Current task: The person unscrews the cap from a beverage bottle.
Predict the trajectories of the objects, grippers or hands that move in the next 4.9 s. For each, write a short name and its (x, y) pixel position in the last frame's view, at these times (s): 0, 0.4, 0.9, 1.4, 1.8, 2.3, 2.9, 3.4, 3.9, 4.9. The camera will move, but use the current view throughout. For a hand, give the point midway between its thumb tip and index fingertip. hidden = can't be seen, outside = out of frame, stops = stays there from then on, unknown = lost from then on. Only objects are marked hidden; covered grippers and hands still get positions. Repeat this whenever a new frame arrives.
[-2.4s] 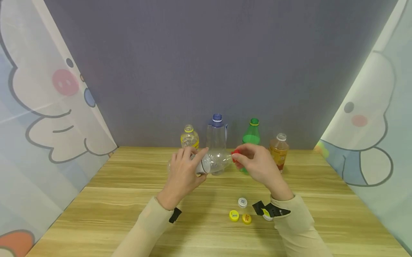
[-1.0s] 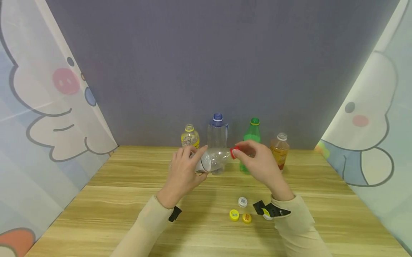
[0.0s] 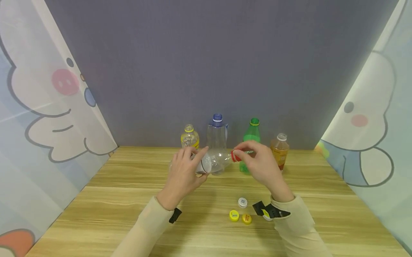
clear plastic bottle with red and white label: (203, 163) (202, 161) (202, 161) (202, 162) (202, 161) (201, 161) (197, 157) (193, 153) (187, 151) (181, 148)
red bottle cap: (237, 155) (236, 152) (236, 152) (237, 153) (237, 152) (238, 151) (239, 150) (237, 151) (231, 156) (226, 175)
left hand: (207, 164) (206, 163) (206, 162) (207, 163) (206, 162) (205, 162) (199, 157) (193, 153) (188, 149) (182, 146)
right hand: (235, 153) (235, 151) (234, 153) (235, 152) (234, 152) (236, 152) (237, 152) (236, 154) (230, 159) (223, 180)

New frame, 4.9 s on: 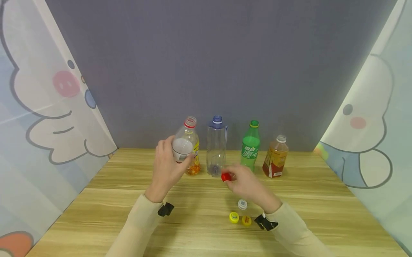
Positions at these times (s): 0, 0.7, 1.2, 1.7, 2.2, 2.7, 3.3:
clear plastic bottle with red and white label: (182, 149) (179, 149) (175, 149) (172, 148) (170, 147) (169, 148) (164, 150)
red bottle cap: (226, 176) (225, 189) (226, 195) (224, 198) (223, 200) stops
left hand: (183, 148) (179, 147) (175, 147) (171, 147) (168, 147) (167, 147) (161, 148)
right hand: (223, 181) (224, 195) (224, 202) (223, 206) (224, 209) (223, 206) (226, 199)

